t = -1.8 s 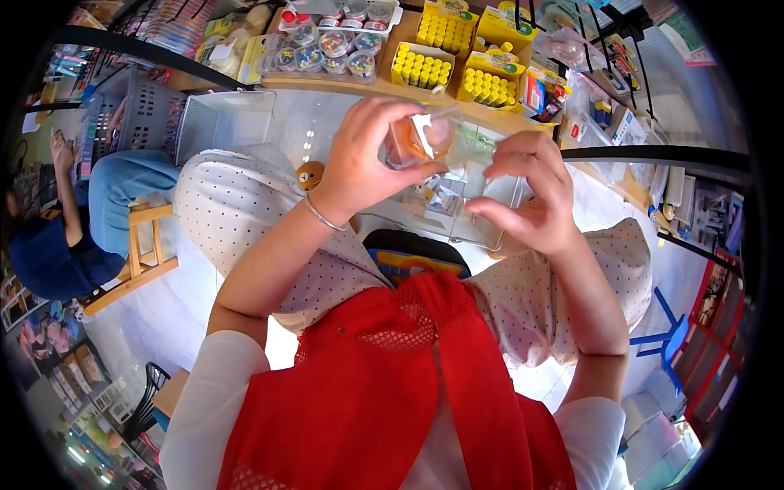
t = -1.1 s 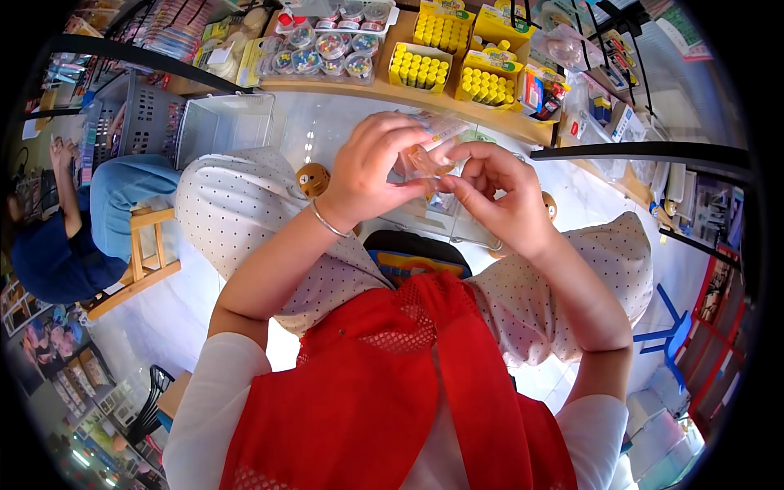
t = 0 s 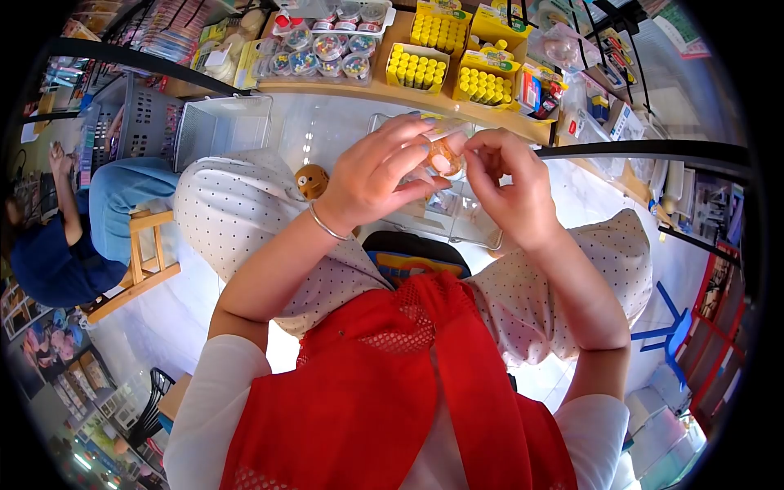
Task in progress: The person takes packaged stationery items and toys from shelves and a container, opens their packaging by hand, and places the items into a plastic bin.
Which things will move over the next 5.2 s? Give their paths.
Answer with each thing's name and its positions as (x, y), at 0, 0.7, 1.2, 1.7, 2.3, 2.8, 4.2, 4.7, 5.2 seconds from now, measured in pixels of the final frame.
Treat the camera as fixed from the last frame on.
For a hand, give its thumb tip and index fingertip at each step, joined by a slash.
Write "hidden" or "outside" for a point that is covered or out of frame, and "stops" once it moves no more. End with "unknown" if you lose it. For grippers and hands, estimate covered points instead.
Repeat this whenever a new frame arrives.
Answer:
round orange toy with white top: (443, 158) (445, 163) (504, 136) (485, 144) (471, 177) (476, 174) (471, 178) (471, 178) (467, 183)
clear plastic toy packaging: (441, 142) (447, 145) (406, 159) (432, 181) hidden hidden hidden hidden hidden
left hand: (438, 184)/(431, 144) (435, 180)/(429, 161) (416, 175)/(429, 115) (428, 196)/(462, 138) (417, 184)/(432, 166) (451, 185)/(452, 160) (441, 184)/(441, 159) (442, 185)/(438, 171) (435, 187)/(429, 181)
right hand: (468, 163)/(472, 149) (457, 170)/(467, 146) (530, 113)/(499, 112) (494, 134)/(481, 120) (479, 200)/(475, 149) (471, 192)/(464, 141) (462, 199)/(460, 147) (463, 199)/(464, 148) (458, 207)/(461, 151)

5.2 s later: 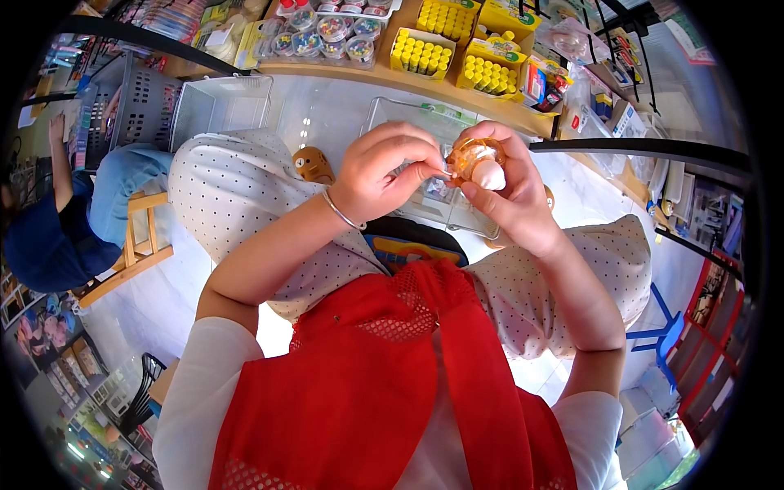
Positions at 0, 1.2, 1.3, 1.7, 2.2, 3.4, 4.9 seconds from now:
round orange toy with white top: (475, 165) (458, 181) (457, 181) (462, 155) (447, 163) (459, 159) (452, 207)
left hand: (441, 168)/(436, 160) (449, 163)/(475, 144) (448, 161)/(474, 144) (443, 155)/(458, 123) (441, 144)/(455, 137) (447, 171)/(455, 138) (430, 229)/(444, 207)
right hand: (464, 189)/(470, 133) (480, 186)/(445, 155) (478, 187)/(444, 153) (491, 144)/(457, 127) (476, 143)/(435, 160) (462, 162)/(456, 170) (456, 221)/(475, 195)

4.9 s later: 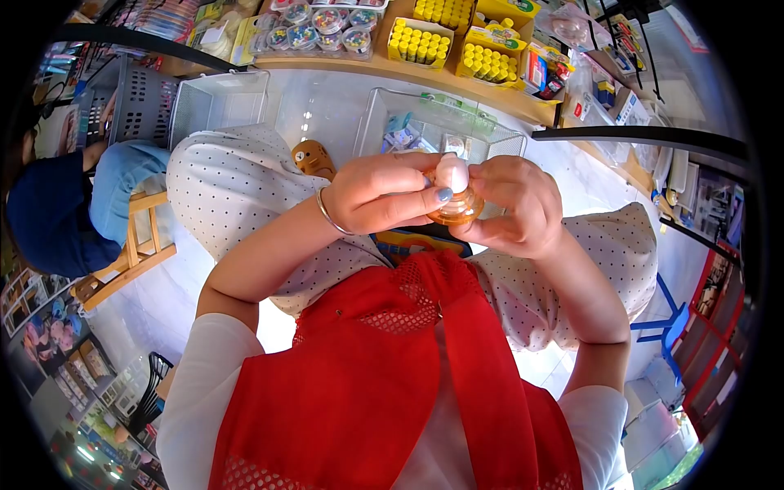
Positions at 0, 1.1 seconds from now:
round orange toy with white top: (453, 196) (447, 178)
left hand: (431, 219)/(444, 196) (447, 162)/(460, 142)
right hand: (458, 211)/(476, 183) (458, 148)/(438, 156)

